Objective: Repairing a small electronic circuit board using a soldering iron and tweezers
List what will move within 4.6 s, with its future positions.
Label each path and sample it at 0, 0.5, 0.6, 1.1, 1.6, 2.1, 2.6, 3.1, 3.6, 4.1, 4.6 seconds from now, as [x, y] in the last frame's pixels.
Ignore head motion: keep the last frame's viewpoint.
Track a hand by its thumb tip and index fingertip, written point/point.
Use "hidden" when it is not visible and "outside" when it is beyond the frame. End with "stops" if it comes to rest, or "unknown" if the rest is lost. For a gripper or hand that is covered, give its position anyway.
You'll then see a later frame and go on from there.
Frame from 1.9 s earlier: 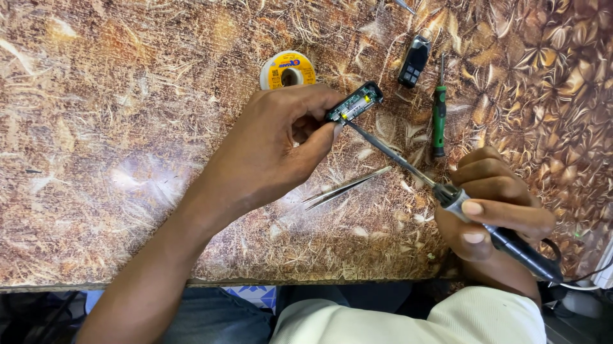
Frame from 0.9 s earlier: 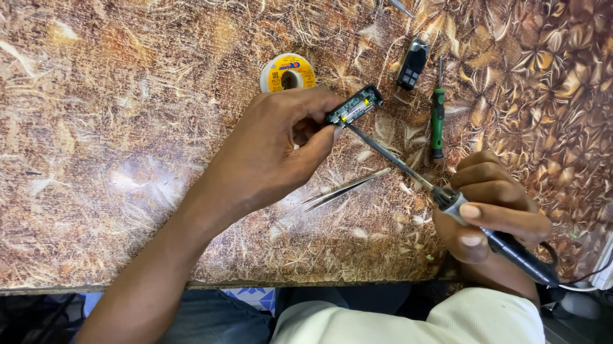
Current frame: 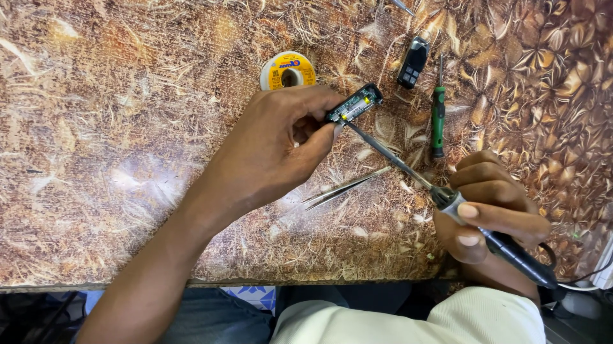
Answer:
soldering iron with black and grey handle: [447, 201] [457, 206] [465, 207] [451, 146] [420, 147] [440, 137] [564, 182] [488, 249] [453, 251] [508, 190] [497, 192]
circuit board in black half-shell: [354, 105] [354, 103] [353, 102] [358, 138] [377, 164] [396, 167] [377, 142] [354, 136] [353, 136] [349, 131] [348, 131]
left hand: [332, 126]/[342, 138] [332, 127]/[345, 131] [335, 127]/[351, 123] [340, 153]/[343, 163] [373, 163]/[371, 166] [386, 176]/[395, 158] [375, 142]/[386, 137] [369, 138]/[379, 124] [365, 133]/[371, 132] [362, 136]/[368, 129] [361, 135]/[367, 126]
right hand: [471, 228]/[479, 214] [485, 241]/[492, 217] [498, 247]/[503, 217] [426, 179]/[426, 150] [370, 181]/[411, 164] [387, 184]/[436, 158] [584, 222]/[543, 200] [504, 287]/[521, 278] [444, 269]/[468, 271] [546, 214]/[552, 203] [532, 213]/[541, 204]

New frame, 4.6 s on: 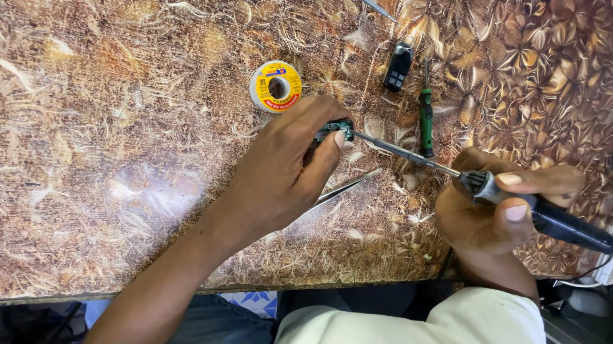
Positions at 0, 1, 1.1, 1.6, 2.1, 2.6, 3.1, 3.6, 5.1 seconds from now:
soldering iron with black and grey handle: [478, 185] [469, 189] [468, 190] [470, 192] [466, 191] [465, 191] [464, 191] [468, 195] [496, 125]
circuit board in black half-shell: [330, 132] [329, 132] [329, 132] [328, 132] [327, 132] [326, 132] [327, 132] [328, 133] [342, 125]
left hand: [342, 135]/[350, 127] [340, 135]/[347, 132] [339, 136]/[347, 131] [338, 136]/[349, 128] [338, 135]/[348, 131] [337, 137]/[348, 125] [337, 138]/[349, 124] [336, 139]/[350, 125] [349, 125]/[363, 127]
right hand: [511, 204]/[521, 195] [504, 211]/[484, 208] [502, 210]/[483, 209] [499, 215]/[480, 211] [499, 216]/[476, 213] [499, 219]/[481, 214] [501, 222]/[492, 211] [510, 227]/[513, 214] [465, 157]/[463, 142]

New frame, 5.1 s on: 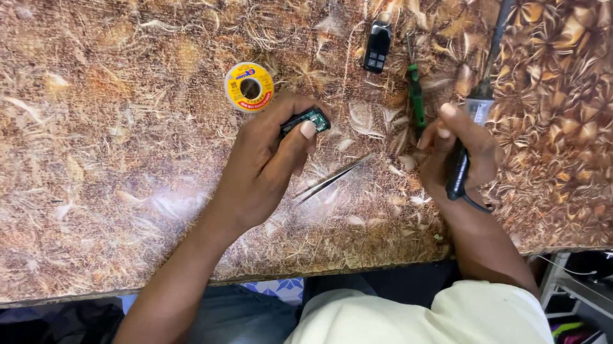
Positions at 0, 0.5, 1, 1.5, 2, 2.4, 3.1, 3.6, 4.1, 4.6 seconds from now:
soldering iron with black and grey handle: [481, 97] [464, 101] stops
right hand: [452, 135]/[448, 119] [437, 140]/[431, 125] [438, 141]/[428, 128] stops

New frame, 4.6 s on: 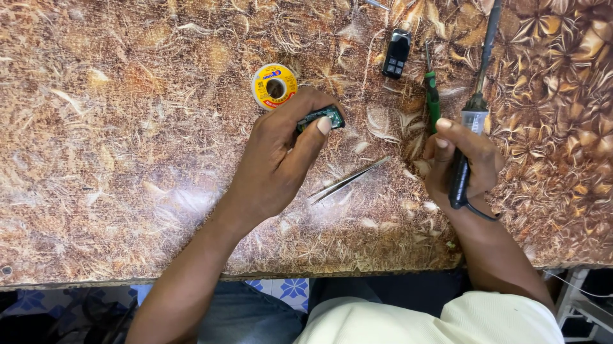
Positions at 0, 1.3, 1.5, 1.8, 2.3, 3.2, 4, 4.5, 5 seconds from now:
soldering iron with black and grey handle: [475, 108] [474, 108] [474, 108] [473, 108] [473, 108] [473, 108] [473, 108] [596, 85] outside
circuit board in black half-shell: [321, 118] [320, 118] [320, 119] [320, 118] [320, 118] [320, 118] [320, 120] [338, 131] [425, 195]
left hand: [328, 119]/[341, 121] [327, 118]/[340, 122] [327, 120]/[340, 120] [327, 119]/[340, 117] [326, 118]/[342, 116] [328, 119]/[341, 120] [329, 118]/[340, 121] [350, 148]/[361, 116] [434, 207]/[447, 199]
right hand: [450, 147]/[442, 133] [449, 147]/[441, 133] [447, 146]/[442, 132] [449, 149]/[442, 134] [448, 148]/[441, 134] [448, 147]/[442, 132] [450, 148]/[442, 134] [548, 126]/[555, 104] unknown

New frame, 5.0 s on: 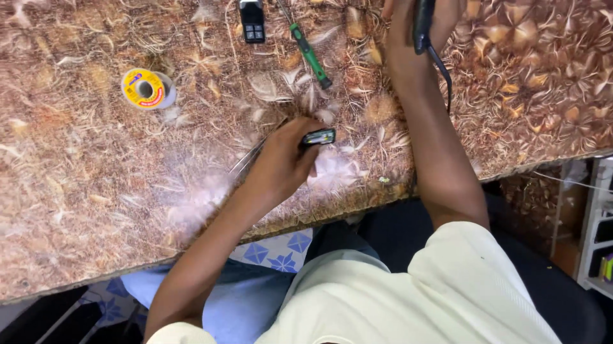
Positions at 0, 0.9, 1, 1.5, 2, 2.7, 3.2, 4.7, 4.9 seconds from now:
soldering iron with black and grey handle: outside outside outside outside outside [320, 21] [273, 67] [276, 70] [281, 60]
circuit board in black half-shell: [318, 138] [351, 87] stops
black four-button remote cover: [252, 20] [252, 20] [253, 16] [241, 40] [236, 66] [248, 95] [247, 96] stops
left hand: [318, 145]/[326, 135] [274, 27]/outside [267, 32]/[241, 16] [259, 49]/[239, 39] [253, 82]/[234, 66] [254, 111]/[240, 87] [246, 106]/[238, 84] [247, 113]/[236, 89] [244, 116]/[236, 84]

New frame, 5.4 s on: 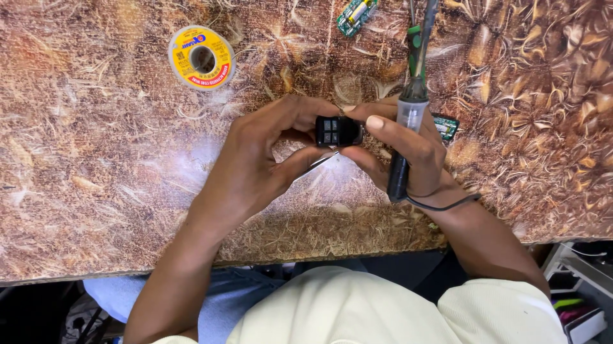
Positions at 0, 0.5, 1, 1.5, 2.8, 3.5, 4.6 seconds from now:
soldering iron with black and grey handle: [414, 97] [428, 99] [423, 96] [414, 101] [412, 106] [422, 94] outside
black four-button remote cover: [339, 132] [344, 136] [344, 144] [346, 144] [350, 145] [349, 146] [515, 64]
left hand: [332, 152]/[337, 114] [336, 155]/[342, 117] [335, 151]/[340, 129] [338, 152]/[339, 140] [340, 149]/[339, 140] [332, 145]/[344, 131] [384, 43]/outside
right hand: [344, 148]/[376, 127] [349, 154]/[382, 127] [359, 164]/[382, 131] [363, 159]/[378, 135] [357, 161]/[385, 138] [359, 165]/[380, 129] [508, 82]/[586, 56]

